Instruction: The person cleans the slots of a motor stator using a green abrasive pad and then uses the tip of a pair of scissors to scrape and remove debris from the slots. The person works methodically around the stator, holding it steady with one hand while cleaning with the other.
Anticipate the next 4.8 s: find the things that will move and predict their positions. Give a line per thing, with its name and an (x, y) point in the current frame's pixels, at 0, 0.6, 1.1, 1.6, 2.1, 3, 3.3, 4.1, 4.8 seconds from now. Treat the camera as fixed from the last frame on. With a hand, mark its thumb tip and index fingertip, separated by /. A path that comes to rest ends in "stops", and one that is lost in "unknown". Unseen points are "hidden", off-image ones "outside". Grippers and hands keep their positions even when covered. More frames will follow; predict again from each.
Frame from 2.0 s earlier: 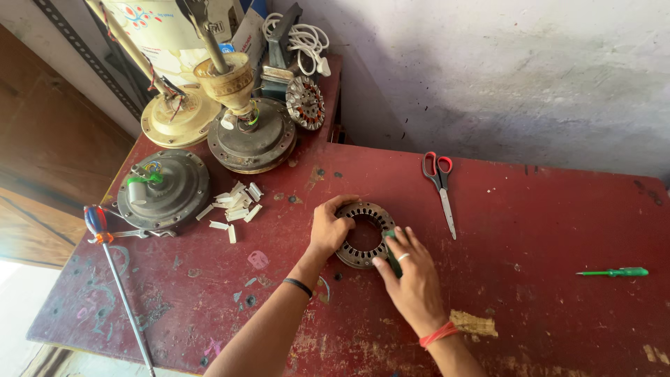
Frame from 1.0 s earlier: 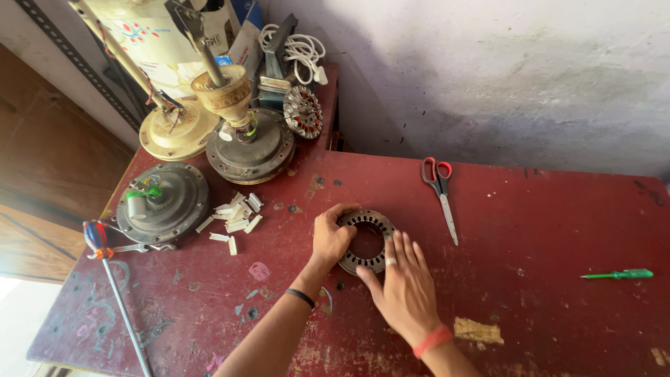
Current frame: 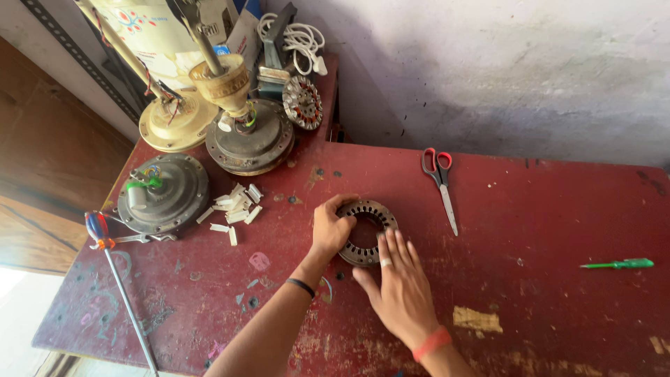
right hand: (359, 260)/(386, 226) (364, 254)/(395, 224) (362, 262)/(393, 228) (361, 268)/(390, 234) (360, 254)/(389, 224) (365, 254)/(397, 223) (364, 251)/(397, 222) stops

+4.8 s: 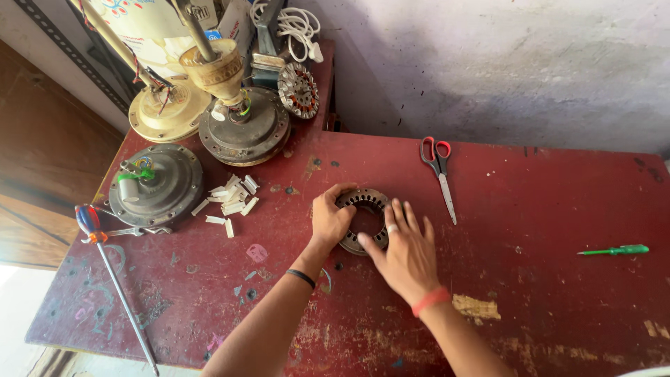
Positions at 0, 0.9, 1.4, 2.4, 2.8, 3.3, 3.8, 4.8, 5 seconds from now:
right hand: (362, 238)/(393, 208) (360, 238)/(389, 207) (356, 240)/(384, 208) (351, 239)/(381, 201) (358, 243)/(391, 199) (361, 225)/(385, 188) (360, 225)/(383, 187) (369, 230)/(393, 191) (365, 213)/(386, 179)

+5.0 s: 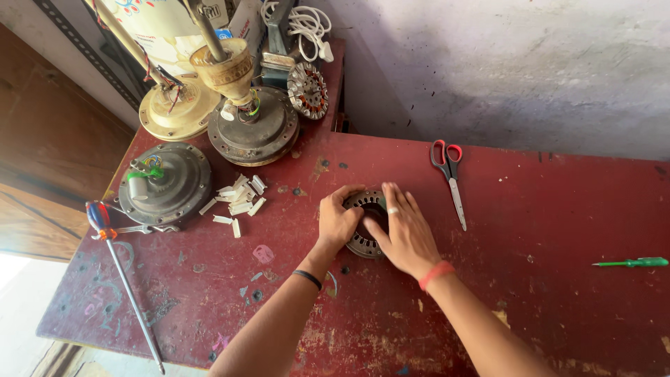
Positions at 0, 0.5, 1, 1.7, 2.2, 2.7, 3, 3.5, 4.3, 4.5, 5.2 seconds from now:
green abrasive pad: (388, 217) (380, 199) (403, 219) (394, 194) (397, 197) (401, 207) (394, 192) (397, 193) (396, 191) (408, 216) (396, 187)
right hand: (369, 220)/(392, 185) (367, 218)/(390, 184) (394, 221)/(424, 199) (385, 200)/(410, 196) (387, 201)/(405, 201) (389, 206)/(410, 203) (384, 195)/(405, 190) (389, 198)/(404, 195) (389, 198)/(407, 192) (396, 213)/(415, 207) (388, 196)/(409, 193)

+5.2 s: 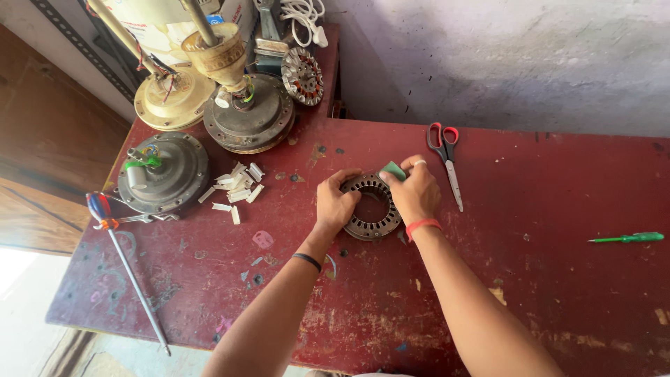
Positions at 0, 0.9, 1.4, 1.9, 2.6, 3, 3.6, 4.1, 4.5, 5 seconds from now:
green abrasive pad: (393, 172) (404, 185) (405, 207) (407, 189) (408, 203) (411, 228) stops
red and black scissors: (448, 161) (448, 161) (448, 161) (448, 161) (448, 161) (448, 161) (438, 162) (476, 152) (463, 168) (452, 158)
slotted metal stator ring: (370, 206) (371, 206) (371, 207) (371, 205) (372, 205) (370, 202) (367, 183) (373, 181) stops
left hand: (355, 193)/(358, 170) (355, 194)/(359, 171) (355, 194)/(358, 169) (354, 192)/(358, 169) (354, 192)/(359, 168) (354, 190)/(357, 166) (349, 174)/(347, 150) (354, 169)/(355, 151) (354, 167)/(356, 151) (353, 162)/(357, 146)
right hand: (385, 181)/(406, 177) (394, 191)/(409, 195) (394, 192)/(408, 196) (399, 191)/(414, 192) (397, 198)/(405, 194) (416, 207)/(422, 209) (448, 183)/(454, 183) (460, 159)/(461, 161) (435, 169)/(443, 163) (427, 164)/(431, 159)

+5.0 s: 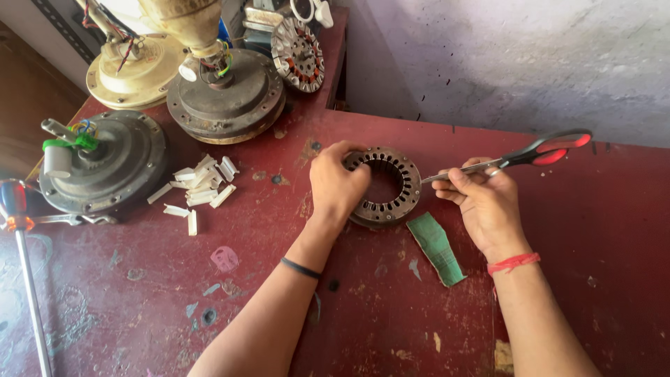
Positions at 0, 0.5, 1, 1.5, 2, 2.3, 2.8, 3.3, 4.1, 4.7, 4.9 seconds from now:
red and black scissors: (500, 162) (473, 160) (492, 158) (486, 158) (461, 164) (414, 140) (456, 183) (467, 194) (475, 188) stops
slotted metal stator ring: (380, 186) (374, 199) stops
left hand: (357, 163)/(363, 143) (403, 179)/(403, 181) (383, 173)/(389, 177) (332, 144)/(338, 143) (416, 176)/(416, 181) (374, 147)/(377, 163) (401, 155)/(401, 162) (364, 179)/(368, 159) (362, 178)/(368, 159) (372, 179)/(380, 162) (407, 202)/(411, 182)
right hand: (457, 172)/(462, 165) (438, 178)/(438, 169) (458, 160)/(455, 164) (453, 170)/(455, 156) (456, 167)/(440, 170) (451, 174)/(462, 167) (443, 183)/(442, 185) (444, 192)/(463, 171) (447, 190)/(447, 161) (448, 184)/(449, 156) (447, 194)/(447, 166)

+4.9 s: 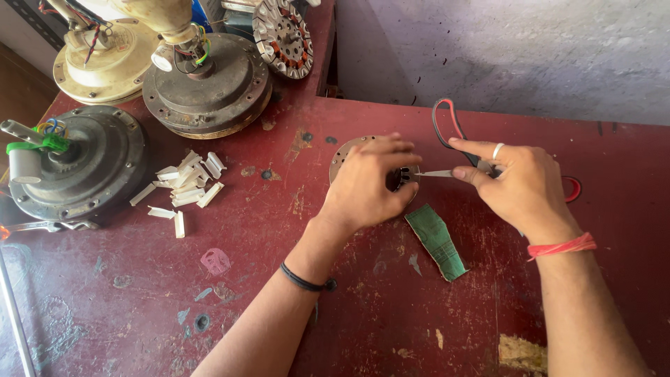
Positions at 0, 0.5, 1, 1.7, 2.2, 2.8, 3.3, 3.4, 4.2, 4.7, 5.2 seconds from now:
red and black scissors: (485, 169) (478, 169) (480, 162) (467, 170) (467, 173) (467, 174) (465, 174) (466, 172) (467, 174) (462, 181) (462, 179)
left hand: (409, 184)/(414, 162) (412, 185)/(413, 168) (359, 162)/(369, 139) (354, 150)/(359, 126) stops
right hand: (454, 175)/(454, 143) (429, 172)/(464, 132) (426, 168)/(463, 156) (414, 167)/(455, 159) (414, 173)/(453, 165) (415, 172)/(454, 159) (416, 171)/(454, 160) (416, 169)/(455, 158) (416, 175)/(454, 163) (409, 178)/(448, 172) (413, 172)/(460, 139)

